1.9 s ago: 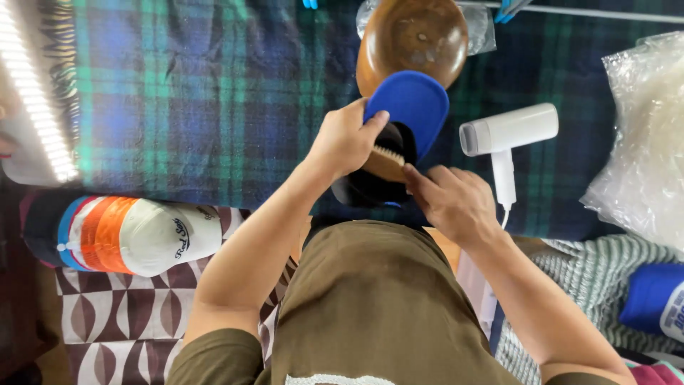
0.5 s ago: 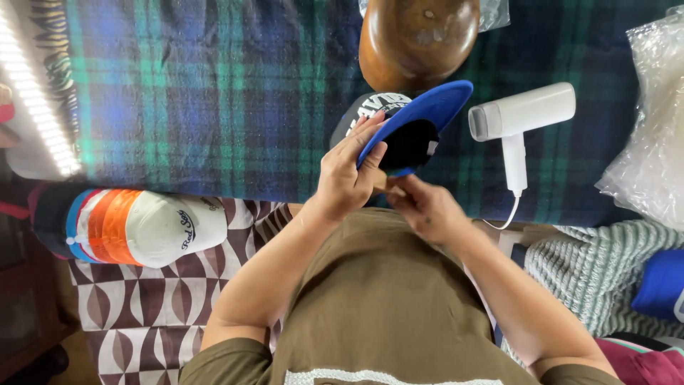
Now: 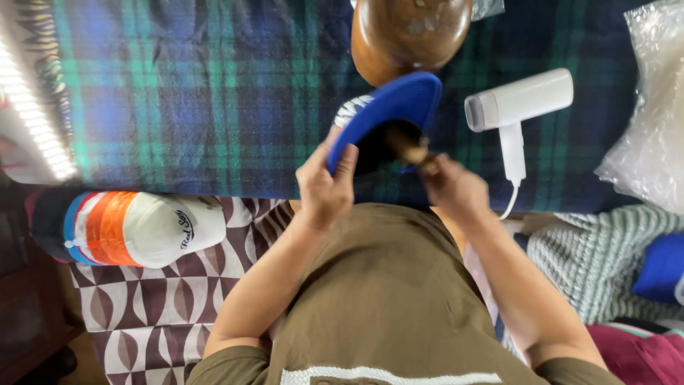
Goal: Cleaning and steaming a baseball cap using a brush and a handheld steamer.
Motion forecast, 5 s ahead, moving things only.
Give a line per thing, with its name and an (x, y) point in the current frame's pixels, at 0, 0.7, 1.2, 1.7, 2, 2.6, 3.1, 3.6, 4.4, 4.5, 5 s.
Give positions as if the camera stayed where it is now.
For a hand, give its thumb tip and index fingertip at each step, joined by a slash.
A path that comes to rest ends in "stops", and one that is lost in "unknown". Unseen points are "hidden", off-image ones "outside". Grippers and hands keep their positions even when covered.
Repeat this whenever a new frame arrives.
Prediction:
black baseball cap with blue brim: (385, 126) (381, 150) (406, 147) (417, 147) (404, 147) (401, 147) (393, 157) (376, 145) (385, 110) (381, 127) (371, 147)
wooden bristle brush: (411, 149) (461, 107) (448, 85) (394, 161) (439, 122) (397, 164) (442, 148) (441, 157) (520, 47) (501, 72) (393, 133)
left hand: (348, 147)/(341, 130) (344, 187)/(330, 178) (376, 151)/(369, 136) (379, 167)/(371, 151) (362, 162)/(352, 143) (372, 172)/(366, 148) (362, 176)/(359, 151) (346, 149)/(337, 128) (336, 102)/(325, 51) (359, 127)/(347, 93) (387, 103)/(378, 103)
right hand: (426, 175)/(436, 160) (437, 148)/(454, 149) (447, 108)/(467, 108) (410, 183)/(412, 174) (447, 151)/(458, 137) (423, 185)/(428, 179) (452, 160)/(459, 156) (456, 183)/(464, 169) (450, 106)/(474, 106) (437, 116)/(458, 122) (416, 149)/(414, 130)

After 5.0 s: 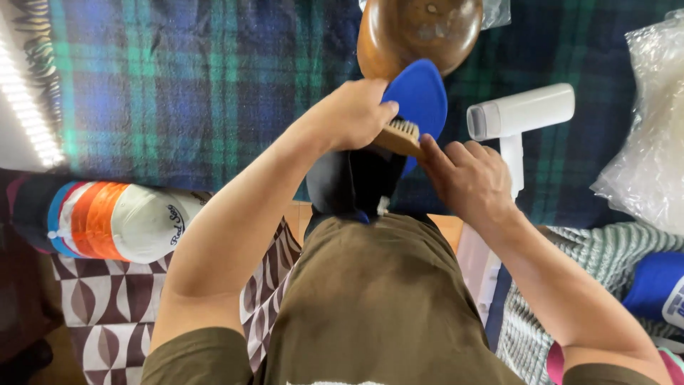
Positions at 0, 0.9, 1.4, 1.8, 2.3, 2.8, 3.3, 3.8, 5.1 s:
black baseball cap with blue brim: (379, 152) (402, 121) (401, 129) (370, 136) (410, 156) (401, 171) (397, 170) (395, 171) (401, 143)
wooden bristle brush: (402, 139) (417, 148) (414, 153) (453, 180) (358, 168) (458, 123) (440, 143) (458, 126) (482, 161)
left hand: (399, 108)/(388, 108) (369, 135)/(373, 109) (355, 155)/(351, 134) (316, 150)/(322, 146) (364, 179)/(365, 166) (370, 187)/(364, 155) (367, 182)/(360, 154) (352, 179)/(338, 157) (362, 173)/(372, 165)
right hand: (424, 157)/(424, 138) (425, 177)/(432, 176) (425, 184)/(436, 188) (469, 210)/(477, 211) (378, 191)/(391, 189) (454, 157)/(469, 162) (438, 180)/(452, 181) (448, 167)/(475, 157) (480, 199)/(493, 189)

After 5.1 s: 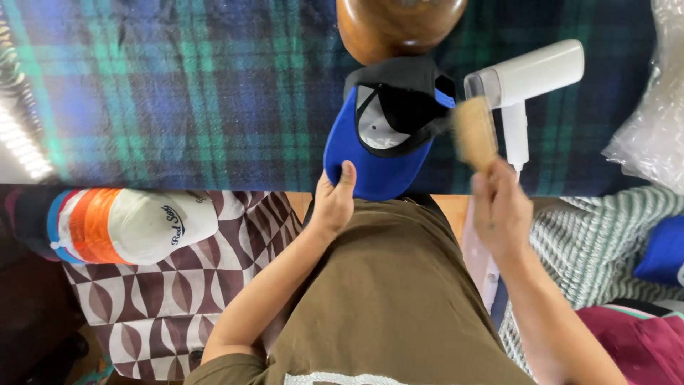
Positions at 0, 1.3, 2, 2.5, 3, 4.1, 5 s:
black baseball cap with blue brim: (387, 126) (388, 129) (377, 134) (366, 157) (372, 156) (391, 115) (415, 89)
wooden bristle brush: (477, 137) (397, 156) (434, 149) (428, 134) (514, 103) hidden (460, 148)
left hand: (347, 162)/(359, 151) (354, 160)/(351, 144) (358, 170)/(359, 157) (327, 202)/(350, 197) (322, 212)/(350, 201) (352, 202)/(386, 190) (358, 34)/(366, 5)
right hand: (477, 178)/(491, 166) (419, 185)/(420, 184) (447, 191)/(460, 174) (454, 170)/(458, 164) (510, 135)/(509, 137) (470, 97)/(478, 66) (480, 45)/(486, 22)

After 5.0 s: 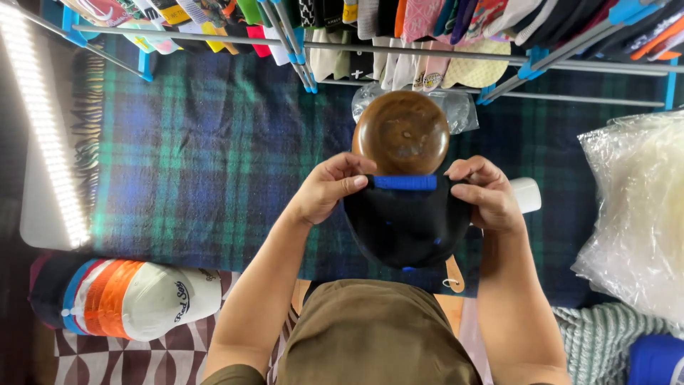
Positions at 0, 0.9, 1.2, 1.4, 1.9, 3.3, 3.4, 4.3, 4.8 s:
black baseball cap with blue brim: (407, 217) (401, 145) (400, 157) (400, 153) (402, 169) (391, 207) stops
left hand: (368, 179)/(374, 160) (375, 98)/(390, 91) (372, 109)/(385, 100) (349, 107)/(361, 102) (358, 130)/(367, 118) (363, 150)/(378, 148) (358, 149)/(372, 149) (332, 217)/(325, 202) (380, 158)/(389, 147)
right hand: (454, 191)/(457, 178) (442, 105)/(429, 93) (434, 109)/(426, 101) (452, 109)/(430, 103) (451, 132)/(432, 114) (436, 167)/(410, 152) (439, 164)/(418, 153) (444, 229)/(450, 216) (407, 171)/(404, 149)

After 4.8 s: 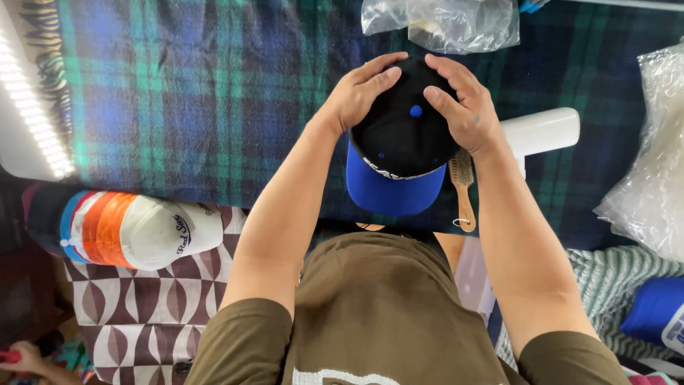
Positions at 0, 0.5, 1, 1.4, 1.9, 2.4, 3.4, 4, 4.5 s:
wooden bristle brush: (463, 189) (463, 189) (463, 189) hidden hidden hidden hidden (460, 171) (380, 229)
left hand: (397, 71)/(408, 58) (330, 94)/(344, 86) (343, 130)/(346, 140) (351, 100)/(359, 78) (348, 98)/(357, 78) (338, 114)/(340, 98) (378, 96)/(375, 69) (325, 151)/(318, 133) (413, 264)/(413, 227)
right hand: (429, 88)/(428, 61) (468, 102)/(453, 76) (460, 109)/(443, 80) (478, 113)/(464, 87) (469, 109)/(449, 78) (444, 130)/(466, 98) (458, 132)/(465, 96) (452, 189)/(471, 166) (393, 261)/(405, 226)

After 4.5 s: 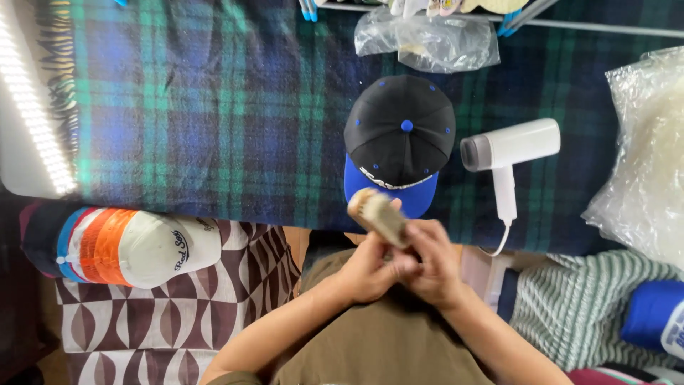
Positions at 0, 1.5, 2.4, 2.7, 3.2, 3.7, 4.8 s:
black baseball cap with blue brim: (398, 144) (398, 144) (399, 158) (401, 152) (399, 161) (403, 146) (402, 159)
wooden bristle brush: (385, 222) hidden (256, 97) stops
white handheld steamer: (509, 149) (331, 80) (475, 70) (408, 62) (487, 72) (431, 24) (462, 70)
left hand: (416, 262)/(415, 227) (332, 145)/(312, 128) (421, 92)/(421, 78) (362, 99)/(355, 79) (432, 108)/(423, 80) (399, 29)/(386, 21) (427, 100)/(408, 72)
right hand: (396, 260)/(407, 225) (354, 202)/(367, 160) (420, 154)/(466, 118) (421, 155)/(466, 118) (416, 156)/(466, 118) (428, 133)/(459, 90) (428, 130)/(451, 94)

